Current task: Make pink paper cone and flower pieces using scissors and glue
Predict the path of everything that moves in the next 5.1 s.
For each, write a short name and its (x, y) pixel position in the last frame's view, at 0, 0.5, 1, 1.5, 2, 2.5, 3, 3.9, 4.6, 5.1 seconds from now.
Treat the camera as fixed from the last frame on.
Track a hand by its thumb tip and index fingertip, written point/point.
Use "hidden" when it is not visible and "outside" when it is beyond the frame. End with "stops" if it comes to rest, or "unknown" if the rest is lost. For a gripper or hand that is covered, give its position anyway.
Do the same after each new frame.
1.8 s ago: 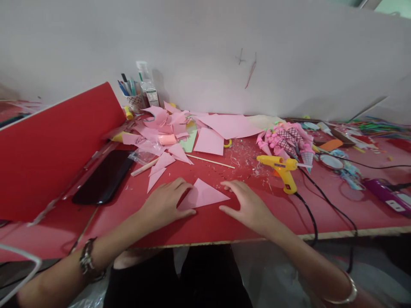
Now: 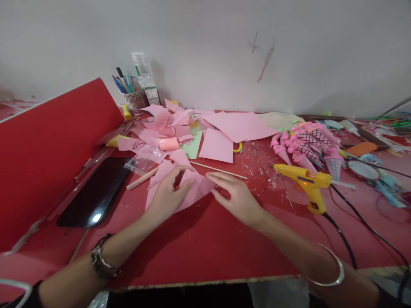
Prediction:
folded pink paper triangle: (196, 187) (197, 193) (200, 192) (191, 181) (194, 169) (196, 169) (200, 169) (203, 175) (203, 182) (202, 185)
left hand: (190, 180)/(194, 173) (193, 179)/(196, 174) (198, 187)/(201, 189) (182, 170)/(188, 169) (182, 169)/(189, 172) (196, 176)/(192, 180) (193, 178)/(190, 185) (197, 186)/(195, 196) (201, 195)/(201, 201) (204, 197)/(200, 205)
right hand: (213, 189)/(203, 178) (208, 196)/(210, 196) (215, 191)/(215, 193) (209, 195)/(204, 186) (218, 180)/(220, 187) (215, 181)/(217, 185) (214, 184)/(215, 184) (209, 192)/(210, 189) (205, 194)/(202, 191) (206, 192)/(204, 192)

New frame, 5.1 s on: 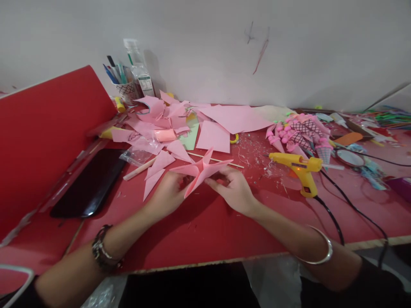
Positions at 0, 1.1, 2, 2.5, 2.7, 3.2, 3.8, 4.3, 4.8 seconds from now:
folded pink paper triangle: (201, 171) (204, 181) (198, 176) (199, 177) (199, 176) (206, 183) (203, 180) (212, 185) (211, 179)
left hand: (204, 182)/(199, 191) (206, 186)/(205, 197) (201, 178)/(198, 191) (203, 181)/(192, 199) (202, 181)/(190, 197) (209, 188)/(195, 210) (204, 182)/(189, 207) (203, 186)/(198, 205) (202, 182)/(195, 199)
right hand: (205, 178)/(203, 178) (205, 195)/(205, 200) (208, 176)/(208, 172) (205, 177)/(208, 189) (204, 181)/(208, 190) (206, 181)/(214, 196) (204, 195)/(204, 192) (202, 198)/(209, 212) (203, 196)/(203, 205)

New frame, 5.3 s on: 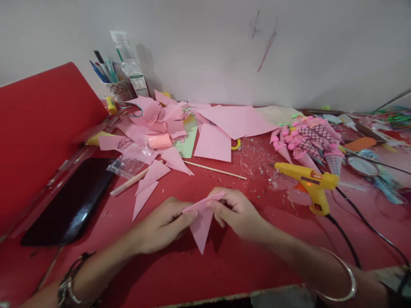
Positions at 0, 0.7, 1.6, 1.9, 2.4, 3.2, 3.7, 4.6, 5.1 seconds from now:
folded pink paper triangle: (202, 217) (210, 198) (205, 195) (205, 194) (207, 199) (205, 205) (203, 197) (207, 203) (210, 213)
left hand: (199, 209)/(185, 236) (197, 203)/(201, 194) (191, 197)/(197, 199) (201, 203)/(204, 200) (205, 205)/(198, 224) (203, 204)/(191, 222) (201, 200)/(199, 223) (207, 218)/(200, 239) (207, 213)/(189, 233)
right hand: (207, 201)/(207, 213) (215, 200)/(210, 200) (210, 195)/(206, 198) (208, 197)/(209, 199) (207, 198)/(209, 194) (209, 199)/(204, 170) (206, 207)/(207, 210) (202, 208)/(209, 214) (202, 210)/(208, 215)

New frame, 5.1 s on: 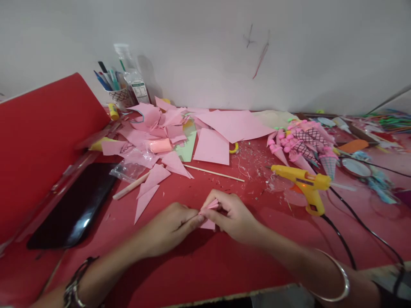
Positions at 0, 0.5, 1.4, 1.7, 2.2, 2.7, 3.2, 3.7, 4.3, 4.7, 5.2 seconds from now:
folded pink paper triangle: (209, 214) (208, 212) (203, 202) (203, 202) (192, 180) (196, 184) stops
pink paper sheet: (213, 146) (213, 146) (213, 146) (213, 146) (213, 146) (209, 142) (233, 232) (238, 242) (230, 233) (227, 231) (227, 230)
left hand: (206, 215)/(189, 234) (204, 211)/(186, 234) (205, 218)/(193, 235) (203, 208)/(184, 235) (188, 186)/(182, 216) (186, 192)/(184, 197) (179, 188)/(188, 178) (216, 250)/(224, 208) (224, 254)/(218, 204) (222, 247)/(218, 204) (223, 255)/(218, 203)
right hand: (201, 211)/(207, 216) (206, 199)/(208, 212) (199, 209)/(205, 230) (197, 216)/(205, 234) (209, 182)/(206, 193) (222, 153)/(220, 155) (246, 254)/(233, 242) (262, 259)/(251, 265) (224, 226)/(234, 228) (224, 216)/(234, 224) (222, 214)/(231, 222)

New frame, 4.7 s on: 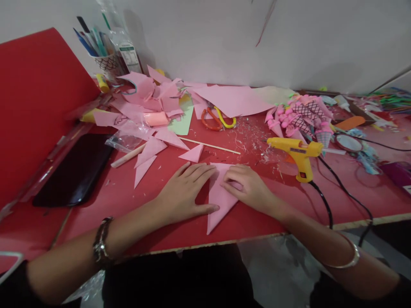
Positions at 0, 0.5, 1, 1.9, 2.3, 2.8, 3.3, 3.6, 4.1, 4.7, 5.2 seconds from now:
pink paper sheet: (222, 193) (221, 193) (221, 192) (222, 190) (222, 192) (226, 189) (228, 189) (227, 189) (224, 191) (223, 221) (208, 210)
left hand: (217, 207)/(214, 173) (217, 213)/(214, 172) (217, 219)/(213, 171) (212, 223)/(220, 197) (209, 229)/(221, 196) (206, 230)/(219, 192) (208, 230)/(221, 192) unknown
right hand: (219, 182)/(229, 189) (218, 181)/(226, 188) (218, 179)/(225, 187) (220, 177)/(226, 186) (225, 184)/(223, 178) (226, 238)/(216, 228) (253, 198)/(243, 195) (262, 191)/(252, 186) (246, 193)/(234, 177) (232, 248)/(221, 196) (223, 214)/(214, 211)

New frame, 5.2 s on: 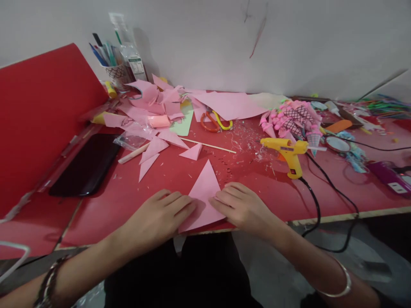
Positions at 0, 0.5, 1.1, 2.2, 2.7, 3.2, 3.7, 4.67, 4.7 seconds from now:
pink paper sheet: (205, 198) (204, 186) (201, 188) (200, 188) (200, 188) (201, 188) (201, 189) (209, 182) (209, 180)
left hand: (181, 211)/(197, 208) (193, 202)/(189, 204) (179, 197)/(173, 204) (168, 217)/(187, 212) (162, 218)/(184, 213) (153, 215)/(182, 215) (170, 212)/(185, 209) (192, 165)/(179, 192) (190, 165)/(178, 193)
right hand: (219, 204)/(211, 202) (209, 198)/(217, 202) (206, 191)/(217, 199) (210, 187)/(218, 187) (199, 220)/(190, 209) (224, 206)/(217, 199) (209, 207)/(203, 192) (211, 162)/(210, 172) (212, 162)/(212, 172)

